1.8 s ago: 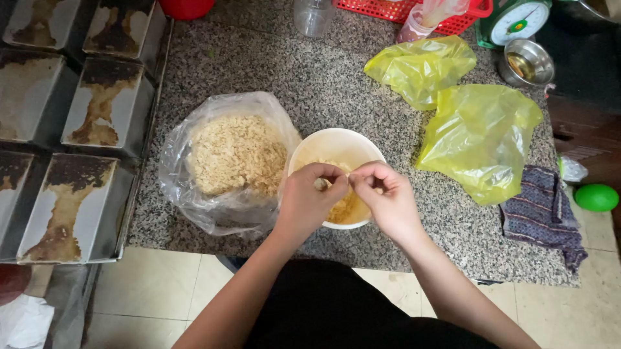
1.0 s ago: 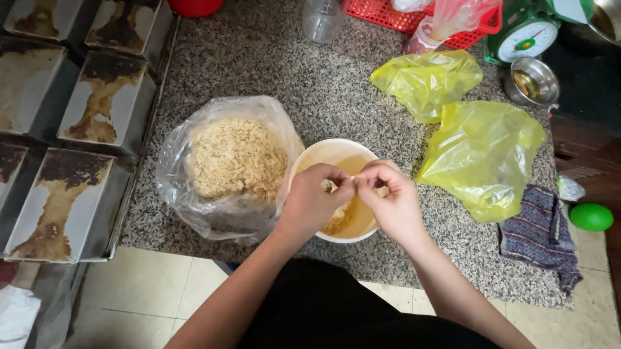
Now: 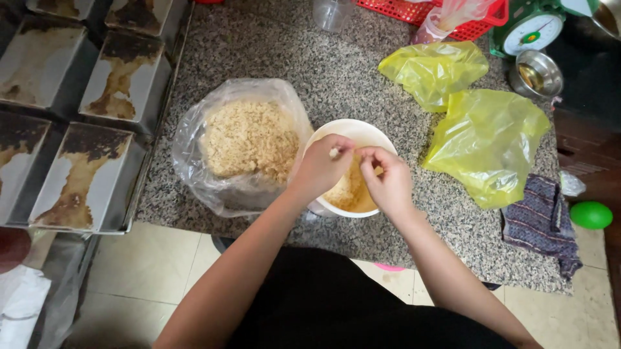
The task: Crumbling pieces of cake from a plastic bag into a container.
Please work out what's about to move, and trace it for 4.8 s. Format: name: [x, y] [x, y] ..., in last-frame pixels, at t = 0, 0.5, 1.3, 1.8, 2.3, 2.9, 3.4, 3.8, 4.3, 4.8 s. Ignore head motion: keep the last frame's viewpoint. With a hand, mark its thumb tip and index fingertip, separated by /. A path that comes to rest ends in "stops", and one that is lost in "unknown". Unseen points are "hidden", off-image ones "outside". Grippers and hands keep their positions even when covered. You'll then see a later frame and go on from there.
small pale cake piece: [335, 152] [335, 156] [346, 159] [355, 155] [350, 156] [344, 158] [343, 151] [340, 149] [339, 151] [338, 145]
left hand: [352, 153]/[352, 145] [335, 152]/[338, 138] [339, 158]/[345, 135] [355, 149]/[355, 144] [360, 158]/[355, 155] [355, 159]/[354, 156] [351, 151]/[352, 151] [350, 154]/[352, 152] [351, 155]/[351, 152] [347, 145]/[348, 140]
right hand: [362, 158]/[354, 155] [356, 156]/[353, 154] [355, 165]/[353, 153] [368, 154]/[365, 151] [357, 161]/[360, 154] [360, 160]/[360, 158] [368, 154]/[370, 152] [370, 154]/[369, 153] [358, 154]/[360, 153] [374, 157]/[380, 150]

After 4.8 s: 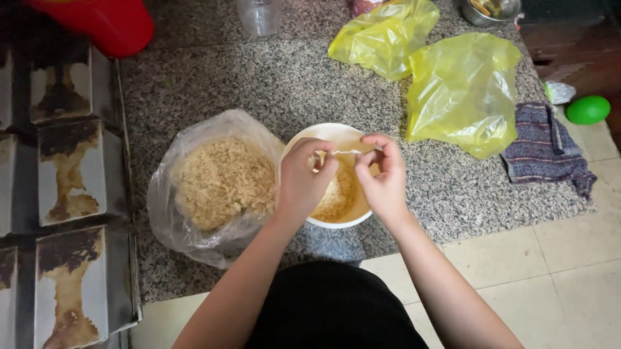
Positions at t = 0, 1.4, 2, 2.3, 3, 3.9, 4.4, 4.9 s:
small pale cake piece: [321, 158] [329, 162] [330, 161] [334, 161] [331, 163] [328, 165] [328, 166] [324, 162]
left hand: [330, 156]/[329, 151] [329, 165]/[330, 144] [328, 164]/[324, 135] [332, 168]/[326, 133] [334, 169]/[329, 134] [331, 170]/[333, 136] [328, 171]/[333, 135] [331, 162]/[336, 151]
right hand: [361, 154]/[365, 146] [368, 159]/[357, 157] [360, 156]/[356, 161] [346, 167]/[346, 163] [342, 167]/[342, 160] [344, 166]/[343, 162] [340, 167]/[341, 156] [349, 159]/[348, 160]

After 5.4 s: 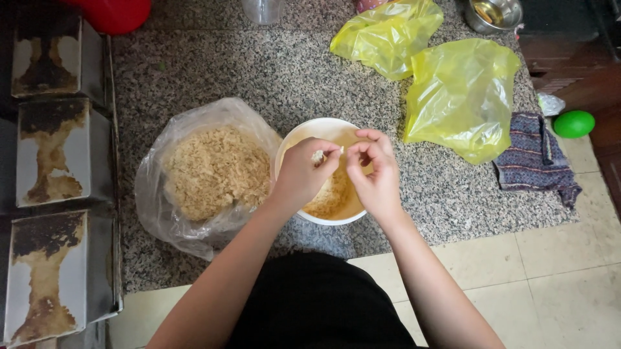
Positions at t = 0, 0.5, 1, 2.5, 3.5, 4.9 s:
left hand: [339, 152]/[337, 150] [338, 153]/[335, 149] [341, 160]/[337, 155] [324, 146]/[320, 145] [343, 163]/[337, 161] [315, 150]/[332, 131]
right hand: [351, 153]/[352, 153] [354, 151]/[352, 153] [348, 158]/[349, 158] [354, 150]/[352, 156] [368, 143]/[362, 145] [330, 158]/[336, 151]

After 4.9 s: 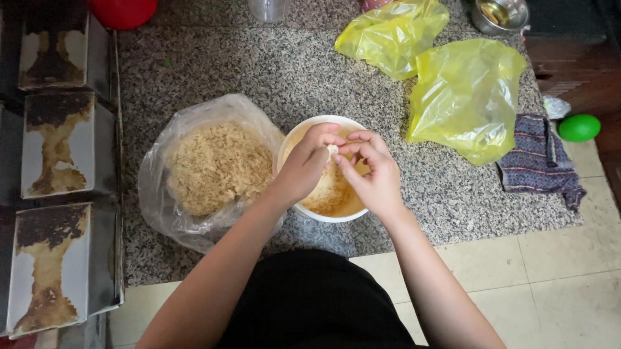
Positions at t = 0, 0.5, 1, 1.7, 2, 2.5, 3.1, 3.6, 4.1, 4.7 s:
left hand: [320, 148]/[337, 130] [331, 149]/[338, 124] [335, 155]/[341, 124] [344, 154]/[342, 151] [340, 148]/[337, 147] [340, 150]/[340, 148] [344, 172]/[344, 122] [333, 148]/[342, 138] [338, 145]/[337, 143] [345, 154]/[344, 152]
right hand: [335, 157]/[341, 150] [367, 148]/[362, 154] [359, 151]/[356, 151] [357, 150]/[357, 152] [362, 149]/[366, 140] [363, 148]/[364, 146] [340, 155]/[340, 150] [358, 145]/[352, 144] [368, 141]/[360, 146] [357, 143]/[355, 159]

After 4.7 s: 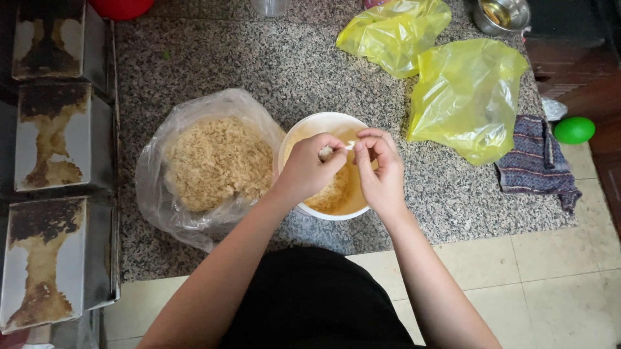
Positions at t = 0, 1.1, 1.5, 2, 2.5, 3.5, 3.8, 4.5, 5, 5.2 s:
left hand: [346, 152]/[345, 150] [344, 147]/[341, 145] [342, 144]/[341, 144] [333, 143]/[340, 136] [346, 149]/[343, 145] [340, 146]/[340, 144] [341, 151]/[339, 151] [342, 146]/[342, 144] [322, 140]/[336, 126] [329, 149]/[338, 123]
right hand: [359, 142]/[357, 157] [354, 151]/[355, 143] [355, 152]/[357, 153] [355, 147]/[353, 152] [351, 147]/[352, 151] [357, 144]/[354, 144] [349, 149]/[349, 149] [351, 144]/[349, 145] [342, 148]/[346, 141] [341, 150]/[343, 144]

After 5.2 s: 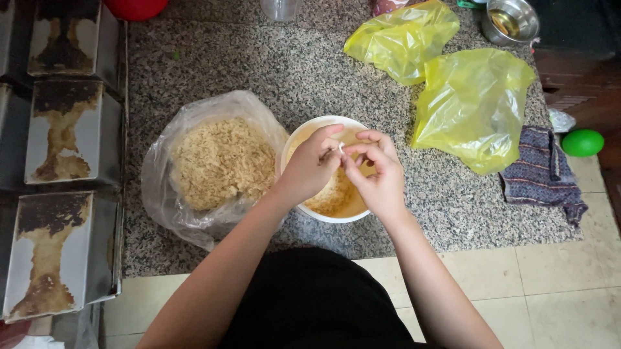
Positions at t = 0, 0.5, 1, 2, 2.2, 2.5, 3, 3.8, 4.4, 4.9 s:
left hand: [334, 156]/[343, 130] [343, 151]/[345, 134] [337, 149]/[343, 137] [343, 145]/[341, 134] [342, 141]/[341, 134] [342, 144]/[342, 137] [345, 145]/[345, 137] [338, 151]/[347, 135] [343, 148]/[347, 138] [343, 150]/[343, 147]
right hand: [346, 157]/[347, 151] [352, 154]/[353, 153] [357, 153]/[358, 154] [348, 156]/[351, 155] [364, 150]/[360, 155] [348, 157]/[349, 153] [349, 156]/[348, 148] [347, 154]/[349, 150] [360, 149]/[358, 148] [369, 144]/[364, 146]

